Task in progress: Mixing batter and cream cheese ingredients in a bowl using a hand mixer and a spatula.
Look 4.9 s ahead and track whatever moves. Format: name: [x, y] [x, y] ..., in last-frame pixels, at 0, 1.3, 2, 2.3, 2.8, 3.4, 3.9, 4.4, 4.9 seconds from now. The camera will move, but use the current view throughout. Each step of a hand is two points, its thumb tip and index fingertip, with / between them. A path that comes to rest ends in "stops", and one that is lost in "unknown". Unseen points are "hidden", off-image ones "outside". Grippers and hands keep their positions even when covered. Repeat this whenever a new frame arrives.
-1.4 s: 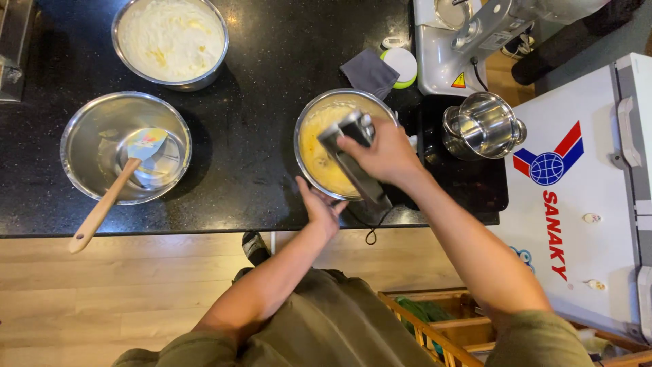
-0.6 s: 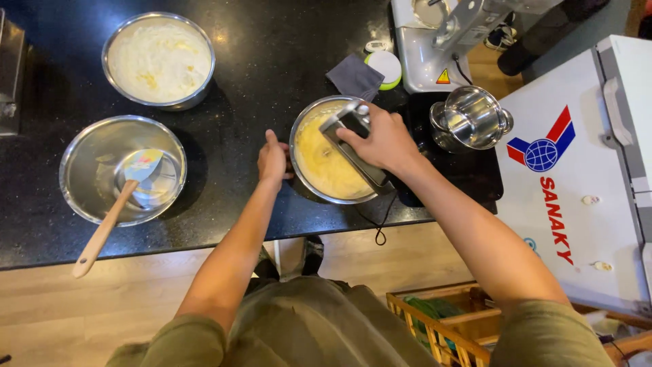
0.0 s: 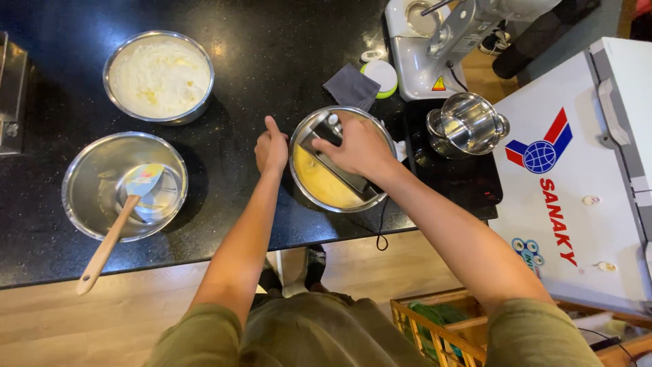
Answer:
black and silver hand mixer: [339, 156] [343, 110] [342, 188] [343, 149] [346, 168] [346, 193] [340, 96] [356, 191] [366, 176]
steel bowl of yellow batter: [342, 159] [334, 162] [332, 161] [334, 160] [338, 163] [342, 169] [320, 156] [336, 164] [336, 162]
left hand: [270, 116]/[287, 139] [246, 147]/[279, 168] [278, 198]/[312, 190] [282, 196]/[311, 200] [264, 141]/[284, 155] [280, 126]/[298, 149] [232, 151]/[265, 170] [282, 199]/[316, 195] [271, 177]/[290, 184]
right hand: [316, 145]/[332, 117] [319, 97]/[344, 87] [322, 181]/[340, 146] [327, 139]/[339, 114] [323, 157]/[340, 136] [322, 182]/[335, 149] [315, 85]/[343, 70] [340, 184]/[355, 157] [347, 166]/[359, 140]

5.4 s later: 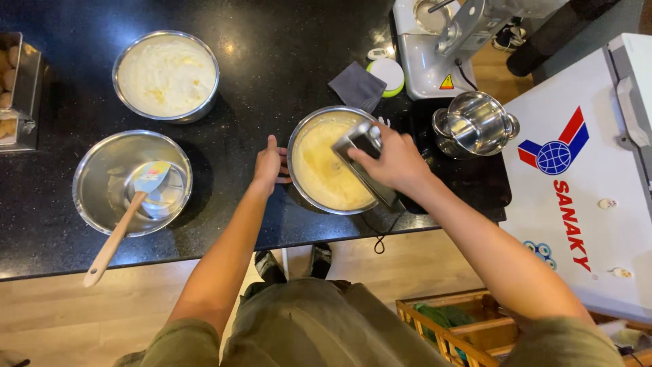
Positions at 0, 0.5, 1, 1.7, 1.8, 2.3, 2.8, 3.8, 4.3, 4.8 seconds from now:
black and silver hand mixer: [367, 164] [326, 158] [385, 152] [364, 174] [368, 189] [366, 184] [357, 155] [361, 117] [354, 198] [369, 178]
steel bowl of yellow batter: [341, 160] [343, 166] [327, 161] [335, 167] [336, 168] [332, 162] [329, 162] [323, 162] [328, 164] [336, 164]
left hand: [272, 136]/[289, 152] [277, 115]/[301, 143] [248, 164]/[283, 181] [282, 191]/[308, 199] [273, 178]/[299, 190] [257, 152]/[278, 166] [269, 125]/[282, 144] [248, 147]/[277, 170] [272, 189]/[307, 189] [274, 188]/[295, 196]
right hand: [350, 152]/[366, 121] [300, 154]/[314, 124] [364, 138]/[377, 120] [344, 160]/[358, 128] [350, 181]/[370, 148] [342, 171]/[354, 139] [341, 142]/[356, 121] [340, 105]/[367, 91] [334, 191]/[357, 156] [352, 163]/[364, 146]

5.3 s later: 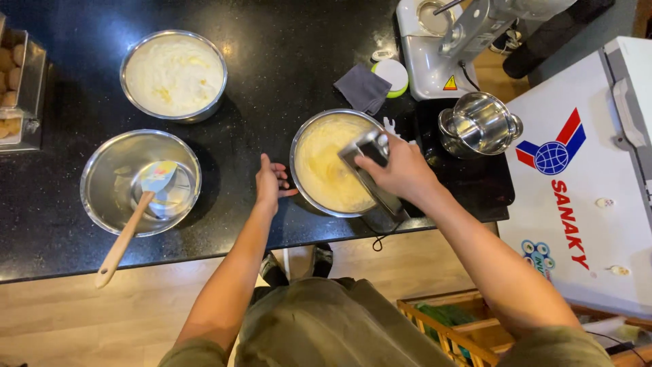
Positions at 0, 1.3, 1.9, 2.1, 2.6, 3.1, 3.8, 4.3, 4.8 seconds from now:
black and silver hand mixer: [374, 174] [334, 102] [375, 201] [348, 171] [366, 182] [364, 183] [336, 176] [378, 130] [353, 189]
steel bowl of yellow batter: [343, 163] [337, 159] [339, 166] [346, 166] [354, 166] [347, 167] [342, 165] [329, 162] [340, 168]
left hand: [264, 155]/[284, 168] [249, 129]/[289, 154] [266, 183]/[301, 189] [289, 195]/[318, 190] [275, 169]/[292, 180] [275, 149]/[290, 161] [281, 121]/[303, 146] [252, 157]/[283, 176] [296, 198]/[321, 195]
right hand: [357, 161]/[370, 138] [308, 90]/[332, 70] [357, 193]/[374, 158] [330, 163]/[341, 139] [346, 173]/[360, 145] [346, 172]/[362, 145] [313, 172]/[327, 141] [357, 117]/[379, 104] [336, 180]/[355, 152]

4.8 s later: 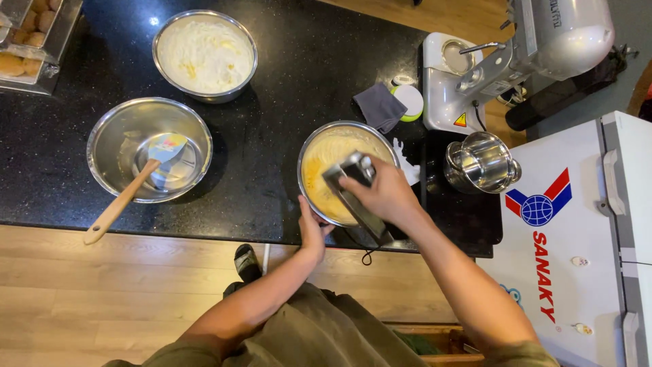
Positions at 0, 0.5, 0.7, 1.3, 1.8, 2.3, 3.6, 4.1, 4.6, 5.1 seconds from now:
black and silver hand mixer: [358, 197] [378, 205] [344, 170] [400, 200] [359, 156] [381, 205] [381, 211] [372, 162] [374, 211] [398, 185]
left hand: [298, 198]/[322, 199] [279, 167]/[296, 181] [290, 133]/[307, 156] [270, 160]/[297, 181] [277, 172]/[301, 191] [279, 158]/[286, 172] [283, 164]/[291, 177] [281, 170]/[290, 181] [287, 170]/[299, 182] [290, 171]/[302, 184]
right hand: [343, 185]/[365, 162] [361, 191]/[379, 166] [322, 155]/[339, 132] [387, 183]/[410, 166] [351, 143]/[370, 123] [375, 188]/[392, 161] [378, 198]/[392, 182] [379, 157]/[389, 139] [377, 210]/[385, 192] [406, 181]/[411, 167]

